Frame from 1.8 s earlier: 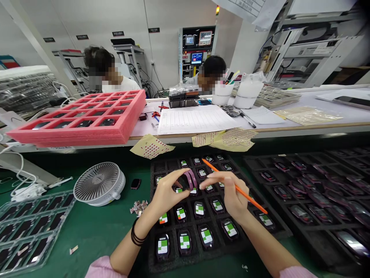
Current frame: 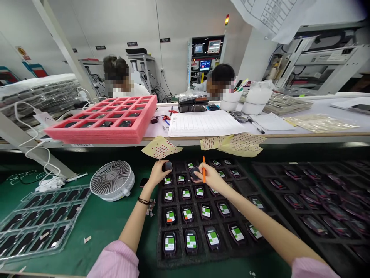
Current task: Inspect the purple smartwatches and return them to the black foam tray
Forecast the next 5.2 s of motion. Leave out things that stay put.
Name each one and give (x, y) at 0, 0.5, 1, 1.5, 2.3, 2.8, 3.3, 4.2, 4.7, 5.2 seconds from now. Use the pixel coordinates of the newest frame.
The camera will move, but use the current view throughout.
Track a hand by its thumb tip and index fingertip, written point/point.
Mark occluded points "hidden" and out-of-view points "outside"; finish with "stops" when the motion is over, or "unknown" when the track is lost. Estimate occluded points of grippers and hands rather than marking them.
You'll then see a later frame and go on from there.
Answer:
orange plastic stick: (204, 170) (191, 158) (209, 157) (213, 160) (222, 167) (220, 162) (217, 168) (220, 168) stops
purple smartwatch: (197, 171) (185, 164) hidden hidden hidden hidden hidden hidden hidden hidden
purple smartwatch: (191, 165) (191, 165) (191, 165) (190, 165) (202, 164) (197, 170) (194, 171) (197, 171) (196, 169) (193, 167)
purple smartwatch: (204, 163) (204, 163) (204, 163) (204, 163) (229, 171) (217, 167) (208, 172) (215, 172) (216, 169) (212, 167)
left hand: (169, 171)/(169, 162) (169, 170)/(169, 165) (183, 165)/(181, 164) (194, 163)/(191, 160) (201, 168)/(195, 160) (195, 168)/(195, 163) (197, 171)/(195, 167) (197, 175)/(198, 165) (198, 180)/(195, 160) (195, 172)/(193, 161)
right hand: (191, 173)/(201, 173) (185, 161)/(187, 162) (201, 162)/(203, 159) (197, 159)/(198, 157) (210, 169)/(210, 165) (210, 162)/(206, 163) (207, 171)/(203, 167) (212, 183)/(205, 168) (211, 180)/(207, 164) (208, 174)/(205, 164)

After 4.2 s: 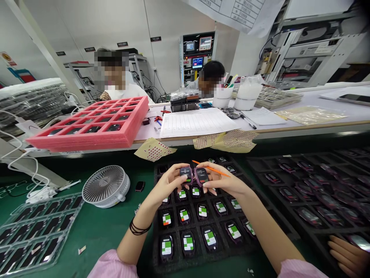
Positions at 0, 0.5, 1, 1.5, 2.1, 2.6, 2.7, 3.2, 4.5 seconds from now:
left hand: (187, 177)/(189, 166) (189, 182)/(186, 161) (187, 174)/(185, 162) (182, 169)/(185, 163) (184, 171)/(186, 162) (185, 171)/(187, 165) (185, 170)/(187, 168) (191, 177)/(189, 169) (189, 175)/(188, 165)
right hand: (203, 184)/(197, 169) (203, 181)/(199, 165) (200, 175)/(197, 164) (200, 172)/(198, 166) (200, 171)/(197, 164) (201, 170)/(199, 165) (202, 167)/(200, 166) (199, 174)/(199, 166) (201, 169)/(200, 165)

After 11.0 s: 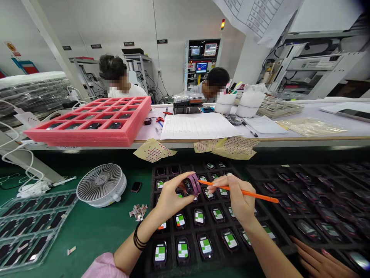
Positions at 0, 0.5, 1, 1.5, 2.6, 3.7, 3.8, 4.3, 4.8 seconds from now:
orange plastic stick: (238, 192) (240, 196) (236, 193) (210, 187) (220, 180) (212, 157) (217, 158) (221, 161) (229, 162)
purple smartwatch: (190, 185) (192, 188) (190, 187) (188, 184) (180, 172) (177, 167) (173, 168) (189, 170) (189, 170)
purple smartwatch: (196, 183) (198, 185) (197, 185) (195, 182) (204, 175) (209, 165) (202, 172) stops
left hand: (193, 194)/(195, 174) (193, 196)/(197, 176) (193, 194)/(197, 176) (190, 190)/(194, 174) (188, 180)/(182, 166) (180, 172)/(180, 165) (174, 171)/(174, 166) (158, 173)/(160, 169) (158, 171)/(160, 165)
right hand: (230, 177)/(214, 189) (231, 182)/(212, 193) (228, 180)/(211, 192) (190, 189)/(207, 191) (204, 176)/(218, 184) (204, 157)/(208, 160) (210, 157)/(213, 160) (216, 161)/(219, 164) unknown

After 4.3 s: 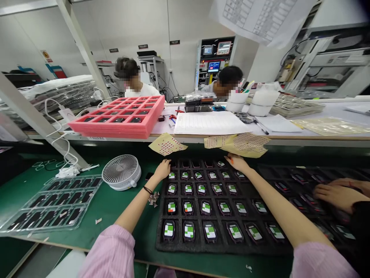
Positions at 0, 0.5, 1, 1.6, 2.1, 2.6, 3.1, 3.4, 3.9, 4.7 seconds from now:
orange plastic stick: (231, 157) (238, 158) (246, 160) (246, 162) (244, 161) (246, 161) (246, 161) (245, 161) (244, 160) (242, 159)
left hand: (170, 164)/(171, 161) (170, 163)/(172, 157) (178, 160)/(180, 158) (230, 167)/(225, 162) (230, 167)/(224, 161) (229, 167)/(225, 160) (229, 168)/(226, 161) (230, 167)/(226, 161) (229, 166)/(225, 161) (227, 164)/(222, 159)

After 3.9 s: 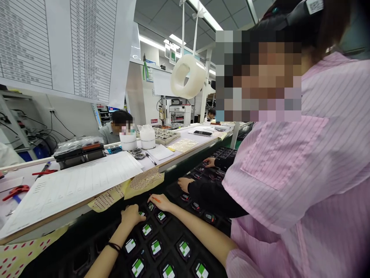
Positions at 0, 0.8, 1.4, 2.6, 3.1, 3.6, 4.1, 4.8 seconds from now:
orange plastic stick: (155, 199) (154, 199) (155, 196) (149, 211) (141, 213) (133, 227) stops
purple smartwatch: (142, 215) (140, 213) (140, 212) (94, 261) (91, 252) (97, 263) (93, 265) (96, 260)
purple smartwatch: (151, 206) (149, 205) (150, 203) (136, 222) (124, 222) (115, 245) (110, 249) (112, 245)
left hand: (143, 219)/(139, 213) (141, 216)/(137, 212) (140, 214)/(136, 209) (99, 268)/(95, 240) (83, 261)/(88, 236) (82, 260)/(97, 245) (90, 262)/(94, 247) (80, 261)/(95, 243)
right hand: (150, 198)/(146, 204) (149, 198)/(145, 204) (150, 196)/(145, 201) (133, 241)/(132, 213) (124, 227)/(124, 213) (116, 234)/(113, 235) (113, 244)/(110, 238) (112, 250)/(112, 235)

